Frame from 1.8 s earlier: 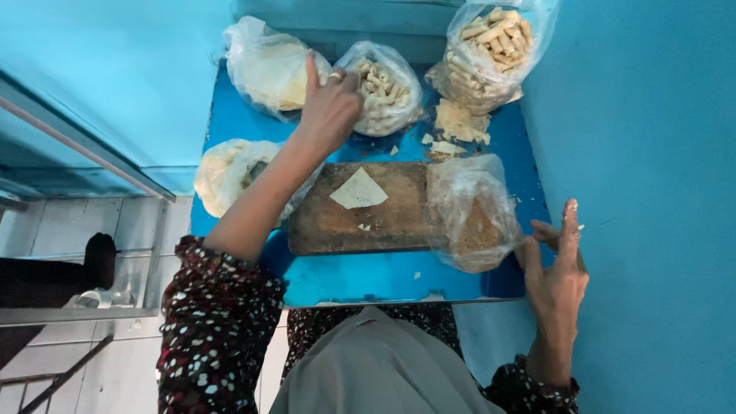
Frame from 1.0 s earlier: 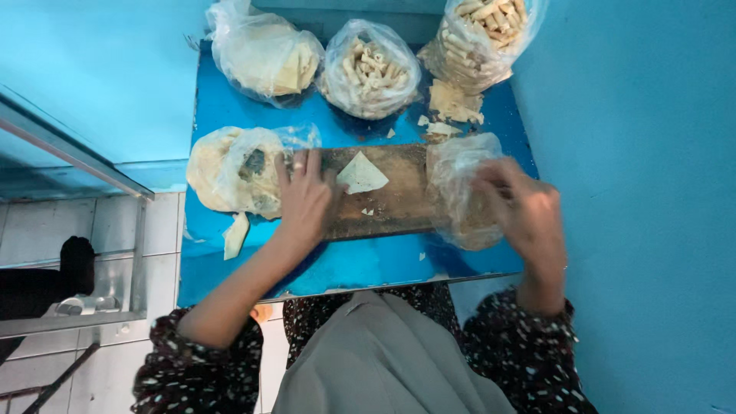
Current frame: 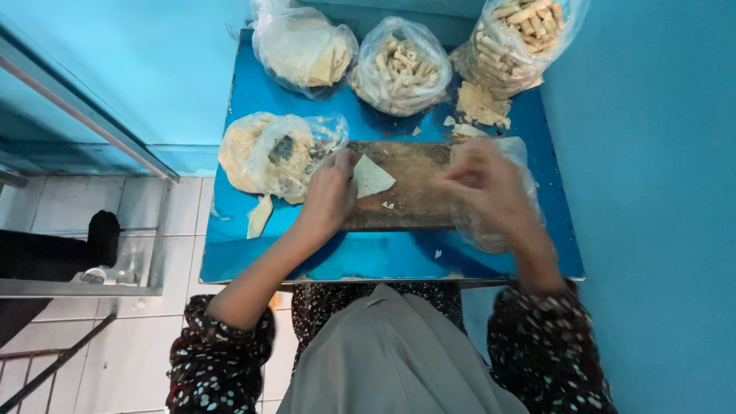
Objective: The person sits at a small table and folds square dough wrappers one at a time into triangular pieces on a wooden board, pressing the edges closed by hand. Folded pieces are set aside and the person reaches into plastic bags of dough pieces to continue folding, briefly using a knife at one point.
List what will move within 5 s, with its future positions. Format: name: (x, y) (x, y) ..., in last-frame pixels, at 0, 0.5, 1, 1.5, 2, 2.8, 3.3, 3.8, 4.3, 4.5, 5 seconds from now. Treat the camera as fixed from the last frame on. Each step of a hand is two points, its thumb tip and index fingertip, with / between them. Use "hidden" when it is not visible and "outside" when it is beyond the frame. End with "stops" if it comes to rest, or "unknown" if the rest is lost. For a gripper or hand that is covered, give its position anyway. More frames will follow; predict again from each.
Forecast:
triangular dough wrapper: (371, 177) (362, 175) (370, 177) (371, 178) (364, 175) (364, 168) (365, 168) (364, 166) (366, 162) (366, 161) (369, 155)
left hand: (345, 180)/(350, 162) (345, 181)/(346, 166) (357, 177)/(357, 160) (360, 189)/(364, 169) (351, 197)/(349, 186) (356, 177)/(352, 172) (360, 176)/(355, 171) (358, 175)/(355, 167) (357, 166)/(357, 158) (357, 160)/(359, 151) (302, 142)/(291, 114)
right hand: (444, 186)/(460, 168) (378, 196)/(365, 180) (386, 184)/(388, 154) (385, 180)/(390, 152) (376, 196)/(374, 170) (371, 180)/(375, 161) (370, 171)/(372, 158) (366, 170)/(372, 157) (368, 164)/(369, 149) (368, 160)/(368, 143) (369, 138)/(370, 108)

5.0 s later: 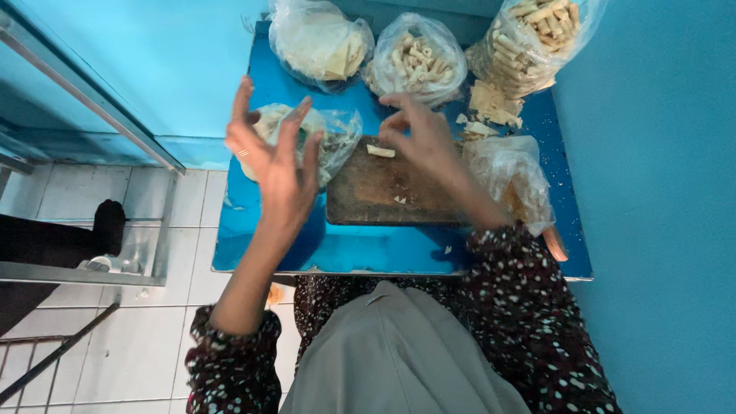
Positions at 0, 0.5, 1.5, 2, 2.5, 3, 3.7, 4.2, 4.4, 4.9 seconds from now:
triangular dough wrapper: (381, 151) (379, 167) (376, 219) (371, 233) (372, 202) (373, 206) (372, 202) (364, 201) (355, 195) hidden
knife with wooden handle: (549, 228) (549, 228) (549, 228) (549, 228) (554, 214) (558, 203) (428, 230) (424, 229) (456, 229) (573, 195)
left hand: (316, 135)/(308, 106) (288, 210)/(279, 193) (363, 233)/(361, 211) (371, 242)/(367, 227) (374, 209)/(370, 187) (376, 213)/(369, 205) (370, 212)/(367, 201) (365, 211)/(361, 203) (354, 204)/(351, 194) (423, 56)/(428, 40)
right hand: (381, 133)/(383, 103) (387, 158)/(375, 143) (382, 222)/(362, 190) (374, 247)/(358, 193) (560, 234)/(589, 199) (571, 232)/(595, 206) (452, 271)/(465, 233) (440, 273)/(439, 236) (483, 274)/(501, 228) (558, 228)/(599, 199)

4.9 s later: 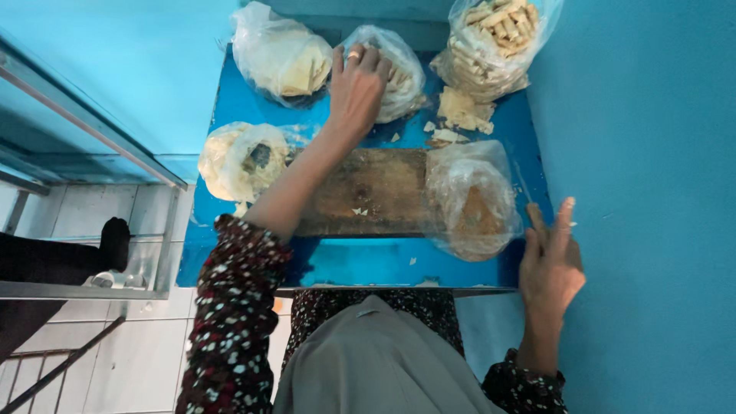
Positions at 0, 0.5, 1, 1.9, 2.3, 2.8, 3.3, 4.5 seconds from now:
knife with wooden handle: (530, 201) hidden hidden (524, 239) stops
small stack of cut dough wrappers: (305, 71) (305, 71) hidden hidden hidden (320, 112) (414, 151) (434, 244)
left hand: (385, 67)/(389, 51) (223, 25)/outside outside outside outside outside (84, 256)/(40, 216) (237, 217)/(236, 209)
right hand: (536, 233)/(573, 203) (527, 203)/(552, 165) (307, 79)/(288, 66) (286, 64)/(282, 38) (288, 83)/(299, 56) (320, 119)/(303, 88) (428, 164)/(427, 144) (461, 260)/(447, 243)

